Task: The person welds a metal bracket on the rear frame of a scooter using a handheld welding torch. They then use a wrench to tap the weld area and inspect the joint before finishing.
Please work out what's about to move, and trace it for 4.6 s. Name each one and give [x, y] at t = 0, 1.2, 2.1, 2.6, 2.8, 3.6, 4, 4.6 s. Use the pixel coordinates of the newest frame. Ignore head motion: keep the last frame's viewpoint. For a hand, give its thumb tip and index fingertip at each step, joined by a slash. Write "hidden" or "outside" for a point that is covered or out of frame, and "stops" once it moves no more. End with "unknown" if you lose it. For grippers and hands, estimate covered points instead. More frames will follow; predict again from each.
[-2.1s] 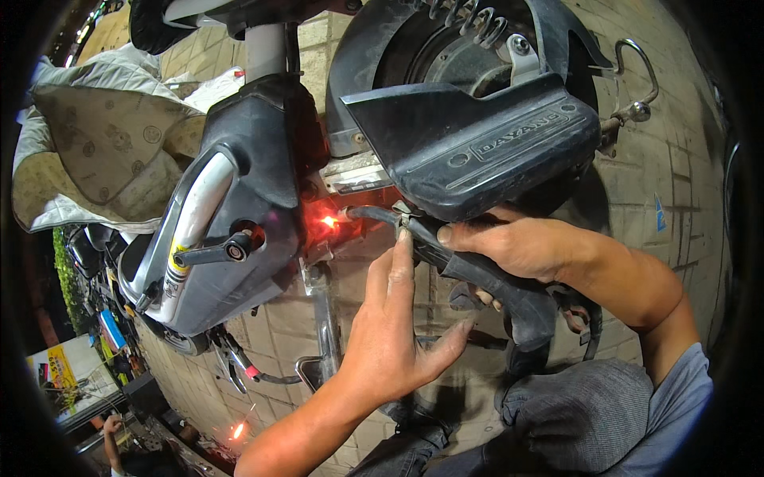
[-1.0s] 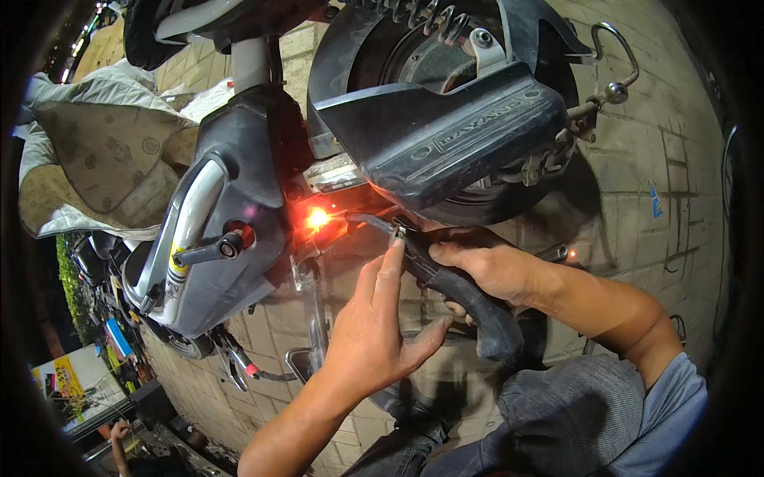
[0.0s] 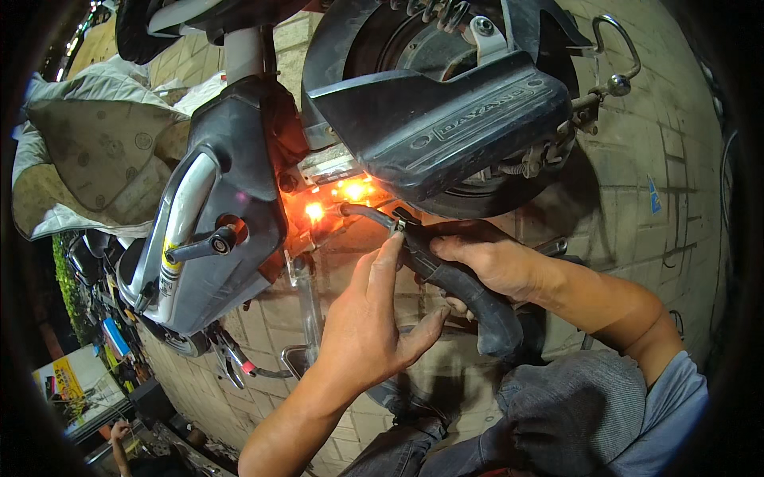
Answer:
black welding torch: [425, 254] [426, 262] [435, 290] [429, 289] [425, 289] [435, 301] [424, 290] [421, 288]
left hand: [435, 313]/[395, 235] [432, 312]/[397, 243] [435, 343]/[410, 265] [434, 339]/[408, 265] [433, 330]/[406, 261] [436, 329]/[411, 262] [431, 332]/[405, 265] [430, 330]/[403, 263]
right hand: [431, 242]/[421, 271] [433, 250]/[420, 271] [430, 280]/[411, 290] [422, 272]/[407, 286] [415, 268]/[403, 285] [417, 267]/[396, 273] [417, 269]/[397, 286] [411, 268]/[397, 285]

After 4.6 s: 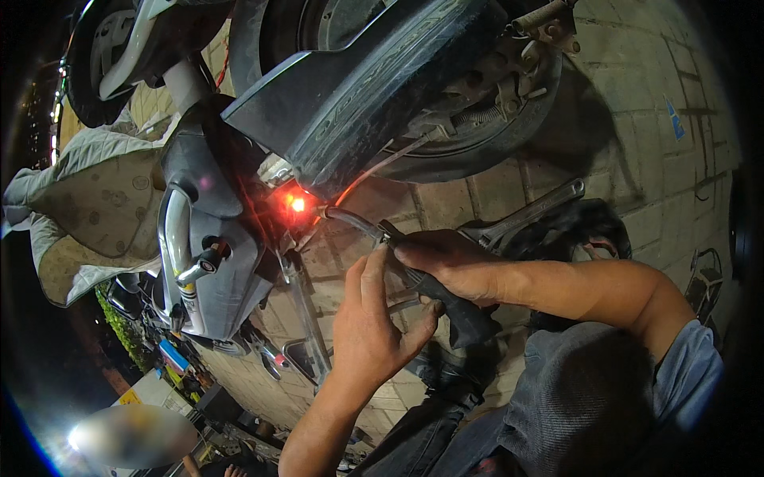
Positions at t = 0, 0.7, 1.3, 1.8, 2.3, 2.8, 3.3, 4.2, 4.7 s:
black welding torch: [411, 267] [420, 277] [410, 279] [411, 278] [412, 276] [411, 285] [413, 277] stops
left hand: [428, 310]/[383, 246] [429, 322]/[397, 254] [424, 327]/[388, 259] [445, 321]/[420, 289] [428, 321]/[392, 257] [423, 320]/[388, 259] [433, 311]/[403, 257] [437, 318]/[430, 298] [428, 322]/[390, 258]
right hand: [394, 248]/[390, 264] [409, 253]/[395, 275] [404, 262]/[389, 279] [423, 285]/[409, 293] [405, 262]/[391, 279] [399, 265]/[385, 282] [407, 265]/[390, 273] stops

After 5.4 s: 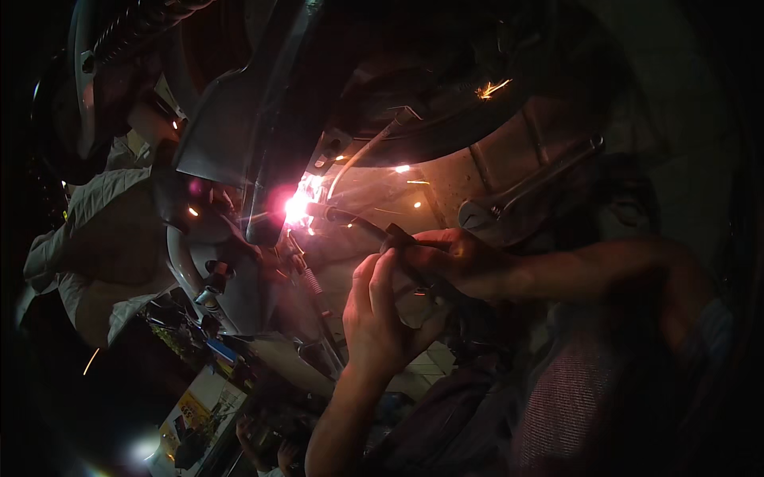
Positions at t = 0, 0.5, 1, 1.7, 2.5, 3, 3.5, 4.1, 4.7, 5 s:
black welding torch: [415, 264] [417, 263] [412, 267] [415, 263] [414, 263] [411, 265] [420, 260] [462, 294] [566, 330] [527, 323]
metal scooter kickstand: [316, 312] [316, 312] [316, 312] [316, 312] [316, 312] hidden hidden [330, 299] [322, 294] [313, 266]
left hand: [445, 304]/[388, 248] [440, 308]/[392, 247] [449, 308]/[409, 254] [448, 301]/[400, 250] [441, 306]/[390, 250] [451, 308]/[402, 249] [436, 308]/[393, 254] [369, 367]/[341, 348] [448, 304]/[445, 276] [438, 342]/[449, 329]
right hand: [406, 249]/[390, 265] [406, 251]/[396, 262] [407, 258]/[397, 266] [408, 254]/[403, 266] [402, 251]/[398, 264] [406, 253]/[392, 268] [413, 278]/[395, 262] [477, 334]/[453, 299] [545, 360]/[565, 287] [513, 345]/[530, 296]

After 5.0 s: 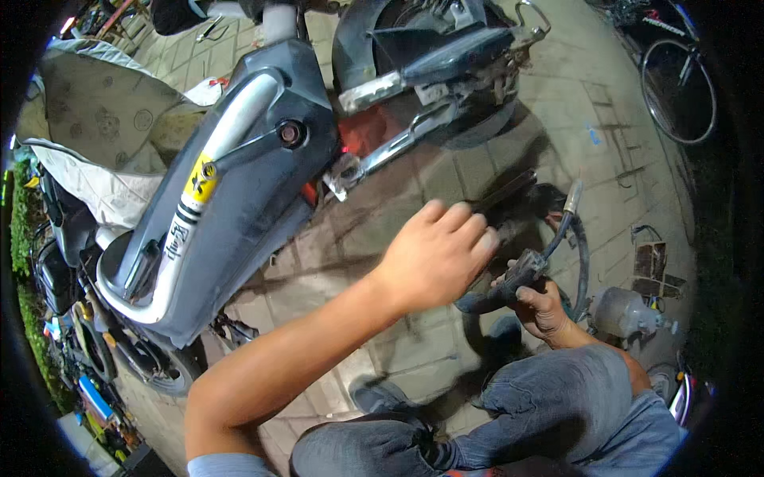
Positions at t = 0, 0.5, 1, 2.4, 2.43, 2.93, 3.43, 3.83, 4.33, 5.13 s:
black welding torch: [523, 273] [504, 277] [518, 281] [679, 238] [693, 241] [670, 237] [649, 240] [649, 243] [644, 209] [626, 217]
silver adjustable wrench: [499, 194] [499, 194] [499, 194] [499, 194] [499, 194] [499, 194] [496, 193] [494, 243] [339, 292] [349, 271]
left hand: [473, 260]/[482, 237] [300, 239]/[294, 228] [298, 231]/[295, 212] [289, 234]/[275, 244] [294, 235]/[279, 244] [453, 251]/[441, 233] [465, 221]/[462, 201] [463, 294]/[453, 283] [372, 350]/[357, 335] [386, 320]/[371, 311]
right hand: [521, 292]/[515, 258] [501, 305]/[489, 269] [515, 309]/[504, 275] [685, 232]/[667, 222] [699, 236]/[683, 226] [683, 231]/[675, 226] [667, 234]/[659, 226] [667, 236]/[659, 228] [657, 203]/[641, 196] [638, 210]/[626, 207]

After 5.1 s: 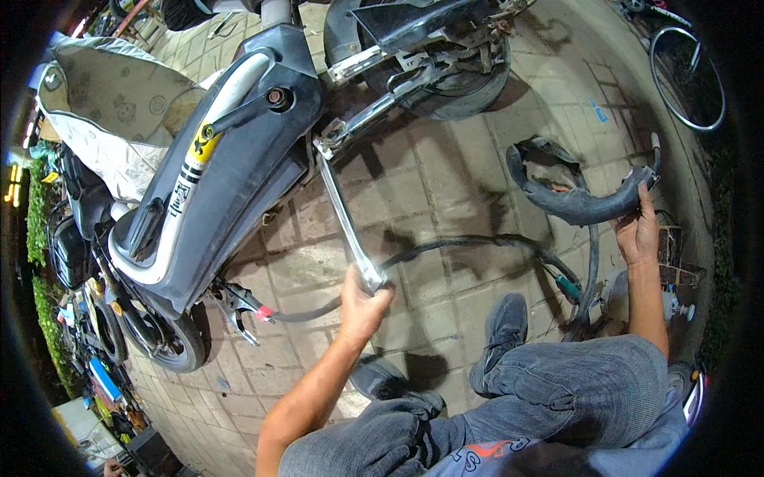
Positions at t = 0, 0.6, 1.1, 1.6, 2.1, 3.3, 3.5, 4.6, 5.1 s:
black welding torch: [632, 191] [632, 193] [630, 192] [629, 192] [625, 192] [617, 183] [624, 184] [602, 164] [610, 171]
silver adjustable wrench: [349, 229] [350, 252] [331, 262] [331, 234] [314, 230] [290, 210] [300, 225] [307, 215] [316, 197]
left hand: [385, 288]/[371, 277] [386, 316]/[370, 300] [366, 293]/[359, 277] [356, 277]/[346, 268] [342, 273]/[332, 261] [319, 247]/[301, 228] [348, 262]/[335, 252] [359, 232]/[352, 240] [346, 190]/[346, 199]
right hand: [643, 183]/[631, 181] [644, 186]/[629, 181] [641, 186]/[625, 183] [639, 185]/[626, 184] [636, 186]/[622, 182] [627, 178]/[611, 175] [634, 181]/[618, 176] [607, 171]/[595, 166] [614, 178]/[599, 171]

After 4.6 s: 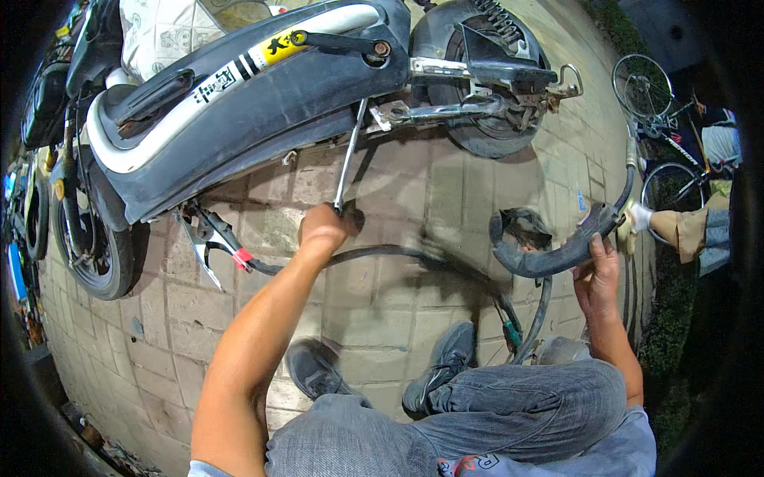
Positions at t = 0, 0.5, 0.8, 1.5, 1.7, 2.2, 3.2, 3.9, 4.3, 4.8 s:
black welding torch: [593, 230] [598, 237] [595, 237] [595, 233] [592, 234] [589, 229] [581, 232] [578, 229] stops
silver adjustable wrench: [346, 169] [347, 161] [344, 161] [347, 180] [345, 177] [349, 176] [352, 180] [359, 183] [360, 176] [368, 181]
left hand: [348, 216]/[335, 221] [356, 170]/[346, 180] [353, 169]/[338, 182] [358, 167]/[351, 195] [359, 160]/[349, 196] [367, 156]/[352, 187] [369, 150]/[353, 185] [371, 162]/[367, 176] [366, 140]/[366, 157] [378, 165]/[379, 177]
right hand: [597, 236]/[586, 230] [600, 243]/[588, 235] [598, 244]/[586, 237] [600, 240]/[585, 232] [598, 240]/[583, 235] [595, 235]/[580, 232] [587, 239]/[574, 233] [580, 235]/[569, 227] [574, 237]/[564, 227] [574, 238]/[563, 227]

